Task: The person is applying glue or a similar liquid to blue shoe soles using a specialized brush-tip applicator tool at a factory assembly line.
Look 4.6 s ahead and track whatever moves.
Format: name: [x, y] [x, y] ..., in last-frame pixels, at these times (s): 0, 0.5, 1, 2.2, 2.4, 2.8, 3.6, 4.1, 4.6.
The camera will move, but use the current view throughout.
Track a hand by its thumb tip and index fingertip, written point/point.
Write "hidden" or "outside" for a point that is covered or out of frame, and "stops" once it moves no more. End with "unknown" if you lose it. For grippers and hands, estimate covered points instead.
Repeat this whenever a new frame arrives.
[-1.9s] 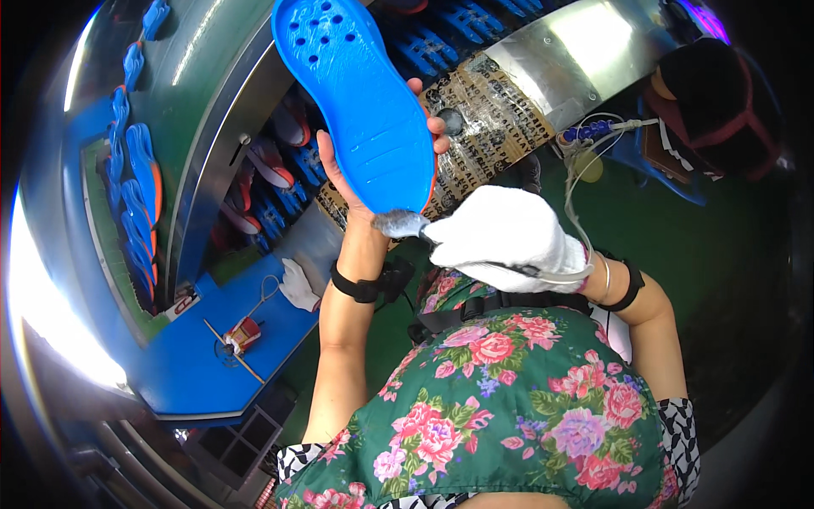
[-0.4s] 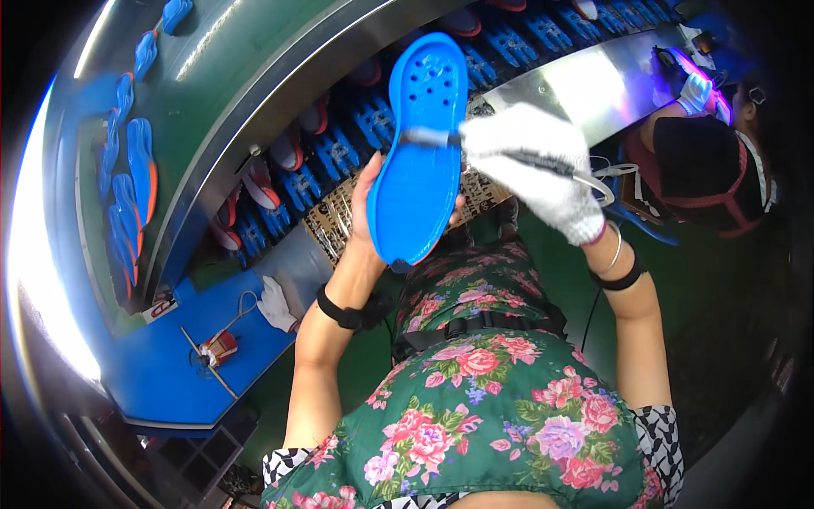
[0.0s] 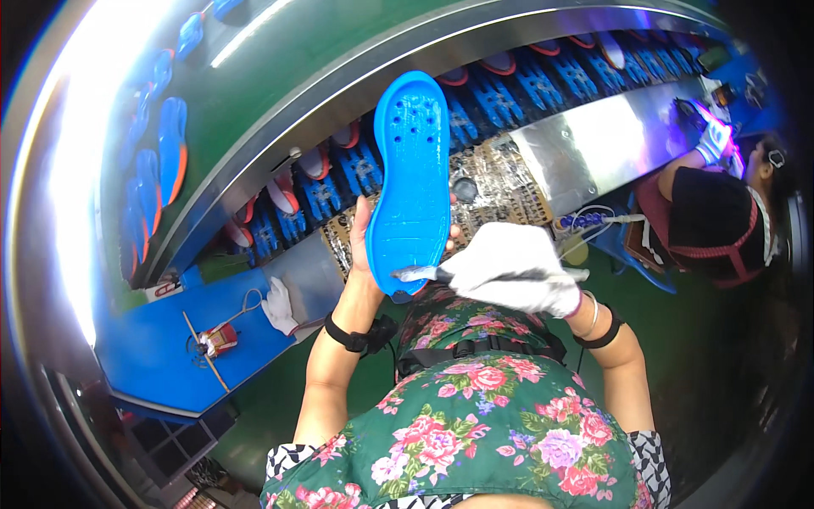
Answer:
glue brush applicator: [455, 274] [460, 212] [472, 221] [547, 210] [554, 199] [477, 182] [406, 234] [410, 233] [428, 274]
blue shoe sole with orange edge: [411, 185] [206, 131] hidden [187, 128] stops
blue shoe sole with orange edge: hidden hidden hidden [369, 35] [356, 131] [405, 192] [407, 225] [396, 217] [386, 212]
left hand: [345, 196]/[436, 179] [185, 164]/[225, 115] [214, 150]/[251, 113] [352, 101]/[307, 77] [389, 172]/[356, 141] [391, 238]/[429, 175] [341, 232]/[398, 187] [328, 225]/[379, 179] [314, 217]/[409, 182]
right hand: [472, 288]/[464, 285] [469, 220]/[465, 200] [475, 227]/[472, 215] [549, 214]/[545, 203] [564, 203]/[554, 187] [508, 197]/[491, 167] [437, 250]/[422, 221] [427, 267]/[408, 252] [440, 293]/[433, 280]

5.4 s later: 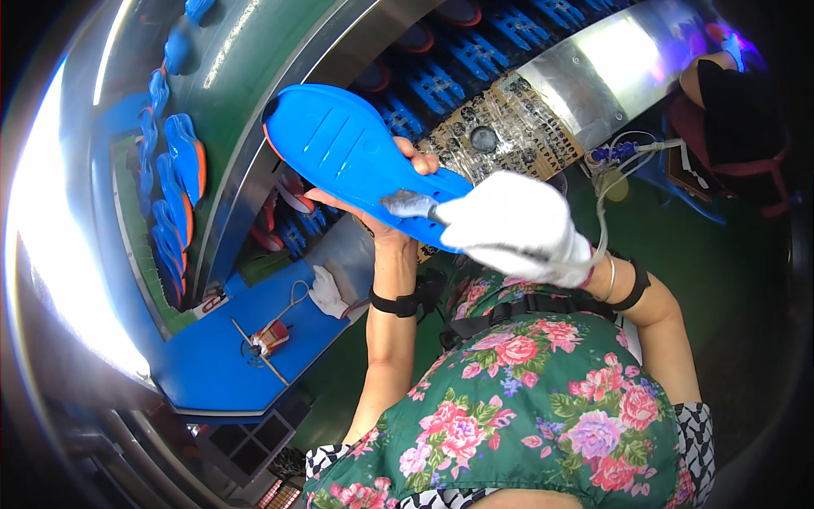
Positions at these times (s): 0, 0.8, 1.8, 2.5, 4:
glue brush applicator: [452, 215] [461, 253] [490, 147] [504, 169] [463, 139]
blue shoe sole with orange edge: [362, 165] [373, 157] [437, 164] [447, 147] [397, 115]
left hand: [302, 211]/[377, 132] [302, 178]/[385, 124] [405, 159]/[445, 140] [376, 195]/[460, 145] [359, 142]/[439, 87]
right hand: [469, 244]/[453, 238] [477, 272]/[459, 267] [498, 160]/[488, 142] [508, 187]/[504, 172] [471, 174]/[460, 154]

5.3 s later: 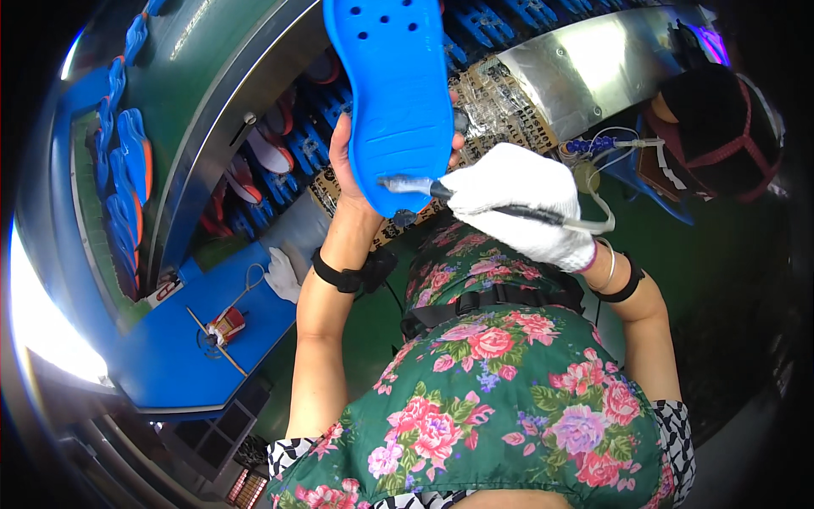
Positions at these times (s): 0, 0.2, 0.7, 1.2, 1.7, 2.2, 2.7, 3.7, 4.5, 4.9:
glue brush applicator: [458, 196] [451, 228] [455, 243] [498, 66] [497, 158] [445, 164] [487, 147] [568, 124] [428, 182] [386, 157]
blue shoe sole with orange edge: [397, 95] [407, 94] [425, 95] [426, 110] [281, 154] hidden hidden [134, 143] stops
blue shoe sole with orange edge: hidden hidden hidden hidden hidden hidden hidden outside [409, 177] [404, 176]
left hand: [329, 111]/[434, 86] [333, 101]/[443, 83] [356, 95]/[450, 89] [363, 115]/[447, 106] [229, 255]/[321, 124] [157, 176]/[181, 129] [303, 31]/[261, 16] outside [358, 206]/[416, 146] [322, 198]/[387, 130]
right hand: [468, 224]/[463, 215] [466, 257]/[448, 251] [475, 260]/[463, 253] [499, 90]/[492, 73] [495, 185]/[495, 170] [448, 172]/[440, 157] [484, 153]/[478, 139] [568, 128]/[561, 114] [440, 197]/[429, 172] [412, 212]/[379, 192]

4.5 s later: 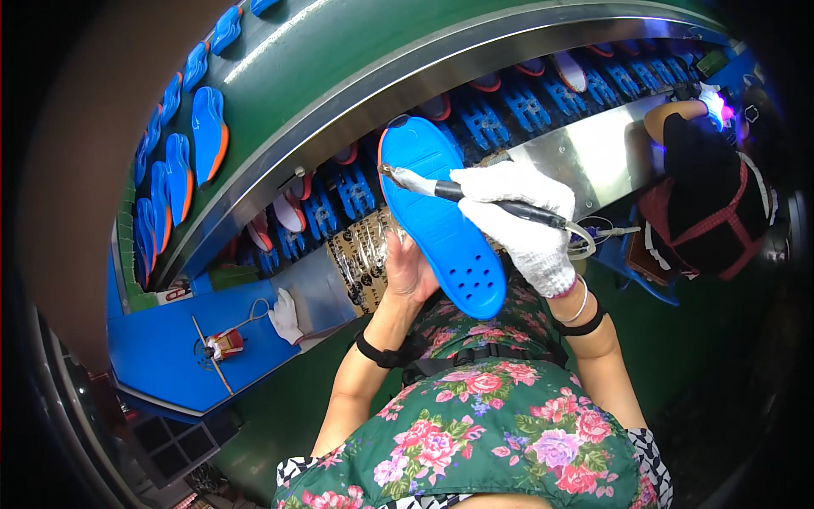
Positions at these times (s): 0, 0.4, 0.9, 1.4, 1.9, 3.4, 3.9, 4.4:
glue brush applicator: [468, 196] [439, 181] [407, 224] [442, 211] [435, 260] [455, 290] [500, 207] [506, 234]
blue shoe sole with orange edge: [441, 219] [437, 218] [411, 216] [408, 217] [397, 204] [431, 202] [439, 211] [455, 208]
left hand: [400, 232]/[448, 199] [373, 220]/[428, 184] [354, 209]/[415, 184] [345, 208]/[398, 181] [334, 203]/[425, 181] [370, 157]/[455, 177] [411, 190]/[452, 189] [393, 212]/[456, 201]
right hand: [474, 208]/[470, 188] [449, 227]/[432, 202] [432, 242]/[414, 222] [450, 241]/[438, 224] [448, 278]/[437, 271] [465, 308]/[455, 300] [498, 221]/[494, 203] [500, 246]/[500, 231]

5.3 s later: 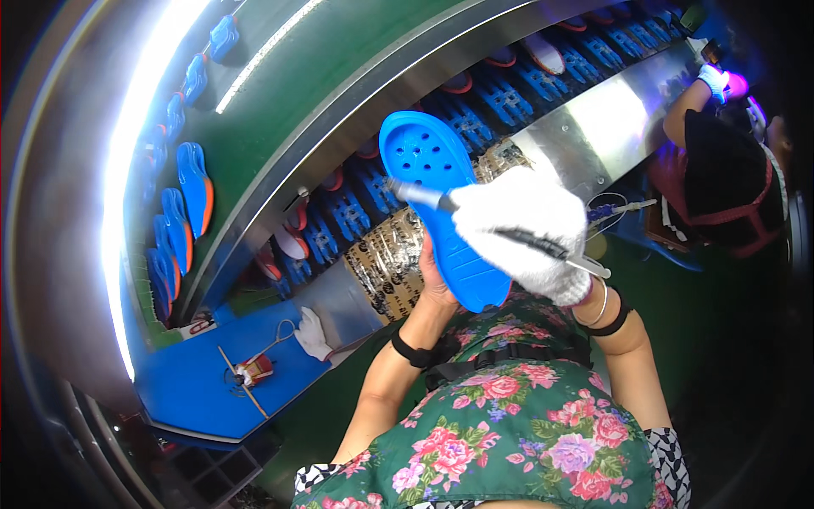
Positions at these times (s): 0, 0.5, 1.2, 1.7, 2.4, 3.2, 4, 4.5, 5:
glue brush applicator: [471, 213] [463, 213] [455, 257] [479, 247] [477, 293] [484, 183] [472, 218] [519, 211] [541, 211]
blue shoe sole with orange edge: [443, 210] [426, 179] [397, 168] [406, 173] [434, 184] [434, 197] [201, 177] stops
left hand: [420, 227]/[461, 199] [400, 199]/[453, 165] [354, 195]/[427, 143] [352, 203]/[432, 152] [371, 193]/[466, 163] [387, 201]/[459, 185] [205, 222]/[238, 174] [426, 9]/outside outside
right hand: [482, 249]/[457, 223] [470, 240]/[458, 224] [459, 278]/[449, 271] [481, 263]/[478, 254] [490, 312]/[480, 302] [490, 198]/[483, 187] [477, 224]/[470, 212] [520, 214]/[514, 201] [539, 214]/[535, 205]

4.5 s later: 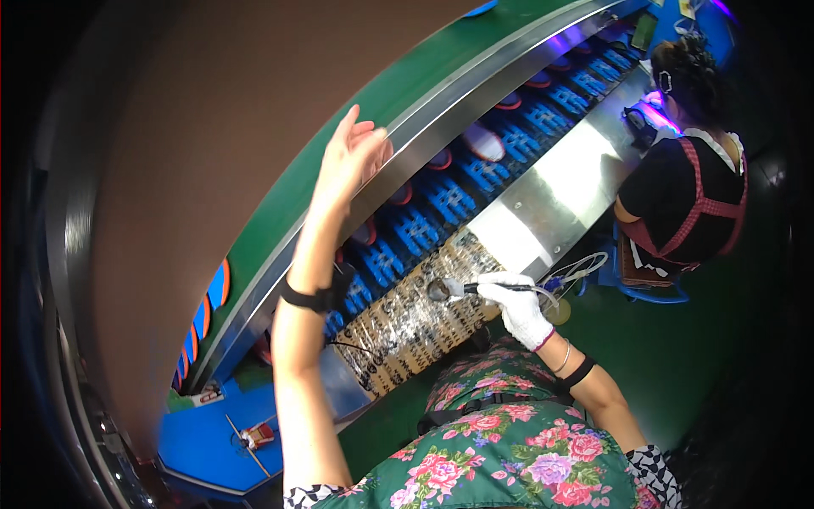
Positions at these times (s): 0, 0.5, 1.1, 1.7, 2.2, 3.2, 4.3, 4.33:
glue brush applicator: [483, 289] [503, 285] [482, 299] [405, 292] [388, 301] [403, 338] [427, 352] [429, 345]
blue shoe sole with orange edge: hidden hidden [292, 234] [394, 314] [407, 307] [378, 305] [346, 291] [347, 290]
left hand: [384, 131]/[353, 110] [375, 49]/[351, 44] [280, 288]/[260, 269] [336, 317]/[401, 286] [354, 317]/[400, 278] [323, 315]/[391, 276] [301, 309]/[356, 267] [300, 307]/[356, 265]
right hand: [483, 291]/[478, 281] [501, 288]/[497, 281] [484, 303]/[477, 294] [415, 300]/[404, 284] [409, 332]/[382, 317] [416, 355]/[400, 352] [427, 362]/[423, 356] [430, 357]/[425, 351]

